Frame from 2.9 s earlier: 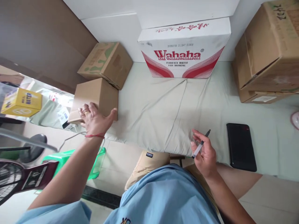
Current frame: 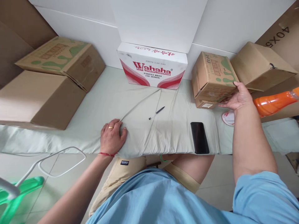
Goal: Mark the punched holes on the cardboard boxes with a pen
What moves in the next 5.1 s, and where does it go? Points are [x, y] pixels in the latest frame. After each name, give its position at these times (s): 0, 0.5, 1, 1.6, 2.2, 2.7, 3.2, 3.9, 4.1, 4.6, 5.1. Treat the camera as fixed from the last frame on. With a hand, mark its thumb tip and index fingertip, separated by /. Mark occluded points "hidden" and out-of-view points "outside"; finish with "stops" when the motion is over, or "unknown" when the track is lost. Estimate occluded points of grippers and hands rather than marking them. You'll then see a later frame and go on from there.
black and clear pen: [157, 113] [157, 113] [157, 113] [138, 111] [122, 129] [195, 146] [187, 139] [207, 127] [195, 131] [191, 130] [191, 132]
green-printed coconut box marked 2422: [214, 77] [215, 79] [218, 98] [197, 130] [142, 120] [142, 120] [150, 116] [160, 115] [151, 117] [138, 115] [148, 111]
left hand: [125, 128]/[124, 123] [125, 128]/[124, 124] [125, 127]/[127, 126] [137, 116]/[138, 117] [116, 143]/[117, 145] [147, 161]/[147, 161] [107, 129]/[129, 129] [146, 160]/[144, 138] [127, 147]/[117, 131] [104, 135]/[97, 125] [124, 136]/[123, 125]
right hand: [233, 86]/[220, 92] [236, 87]/[234, 91] [250, 109]/[250, 111] [233, 132]/[237, 130] [186, 106]/[188, 96] [179, 140]/[186, 144] [178, 133]/[187, 135] [200, 118]/[204, 123] [185, 125]/[192, 124] [180, 125]/[190, 128] [185, 123]/[186, 128]

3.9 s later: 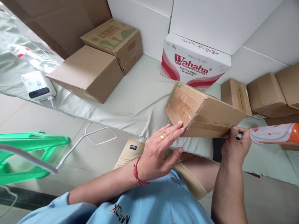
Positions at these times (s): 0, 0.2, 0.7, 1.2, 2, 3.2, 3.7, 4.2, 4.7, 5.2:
black and clear pen: [239, 136] [228, 138] [225, 135] [221, 137] [210, 147] [231, 154] [226, 147] [210, 129] [233, 125] [208, 97]
green-printed coconut box marked 2422: [202, 112] [196, 111] [189, 106] [187, 105] [180, 102] [190, 119] [178, 132] [165, 119] [164, 115] [165, 114]
left hand: [180, 150]/[189, 129] [163, 133]/[158, 116] [150, 116]/[146, 106] [155, 122]/[154, 112] [144, 116]/[144, 118] [148, 129]/[149, 104] [144, 123]/[146, 107] [146, 119]/[139, 109] [183, 98]/[181, 96] [183, 94]/[179, 98]
right hand: [235, 125]/[234, 131] [217, 128]/[223, 130] [214, 127]/[222, 132] [216, 127]/[214, 131] [188, 141]/[194, 138] [204, 160]/[223, 145] [214, 138]/[219, 141] [199, 120]/[206, 126] [241, 112]/[222, 113] [194, 95]/[196, 94]

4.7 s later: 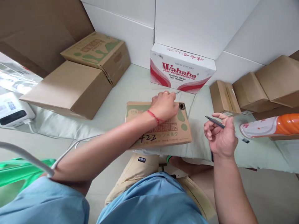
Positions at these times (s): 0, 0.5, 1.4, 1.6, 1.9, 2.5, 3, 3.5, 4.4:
black and clear pen: [226, 128] [200, 102] [199, 104] [200, 104] [200, 105] [202, 106] [204, 107] [200, 105] [201, 105]
right hand: [231, 115]/[214, 116] [186, 101]/[188, 100] [185, 102]/[185, 104] [185, 103]/[186, 106] [185, 103]/[185, 106] [187, 104]/[187, 108] [191, 105]/[191, 108] [187, 101]/[187, 103] [188, 101]/[187, 103]

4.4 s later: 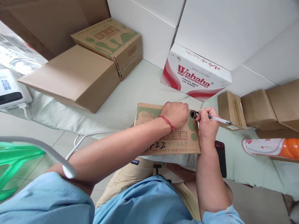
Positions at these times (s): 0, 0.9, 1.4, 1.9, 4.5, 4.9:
black and clear pen: [214, 118] [220, 124] [217, 162] [205, 157] [195, 144] [193, 137]
green-printed coconut box marked 2422: [167, 129] [167, 129] [174, 134] [171, 132] [157, 48] [157, 48]
left hand: [186, 109]/[182, 110] [186, 109]/[182, 110] [136, 115]/[138, 116] unknown
right hand: [201, 111]/[199, 113] [207, 114]/[206, 117] [208, 146]/[204, 147] [197, 147]/[194, 144] [192, 139]/[192, 136] [210, 139]/[215, 128]

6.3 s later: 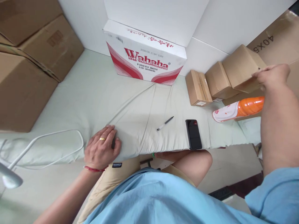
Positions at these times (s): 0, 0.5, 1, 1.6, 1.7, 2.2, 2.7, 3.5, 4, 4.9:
black and clear pen: [165, 123] [165, 123] [167, 122] [169, 121] [173, 118] [198, 115] [183, 127] [195, 164] [201, 140] [191, 144]
plain cardboard box with punched corner: [244, 68] [181, 97] [129, 121] [137, 129] [140, 128] [146, 127] [145, 140] [147, 147] [161, 140] [149, 140]

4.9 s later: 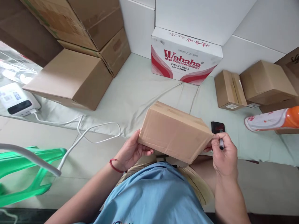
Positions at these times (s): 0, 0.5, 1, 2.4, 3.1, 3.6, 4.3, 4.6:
black and clear pen: [221, 143] [212, 138] [220, 134] [208, 132] [218, 140] [213, 145] [207, 142] [208, 140]
plain cardboard box with punched corner: [176, 132] [175, 124] [172, 121] [170, 114] [155, 120] [158, 119] stops
left hand: [148, 128]/[151, 133] [140, 124]/[150, 122] [147, 121]/[139, 135] [148, 138]/[136, 123] [169, 147]/[180, 122] [180, 143]/[182, 120] [176, 139]/[174, 139] [176, 139]/[175, 139]
right hand: [212, 136]/[213, 142] [200, 132]/[206, 138] [206, 138]/[212, 139] [195, 134]/[205, 140] [222, 136]/[213, 134] [194, 141]/[194, 141] [188, 137]/[188, 139] [191, 136]/[191, 139]

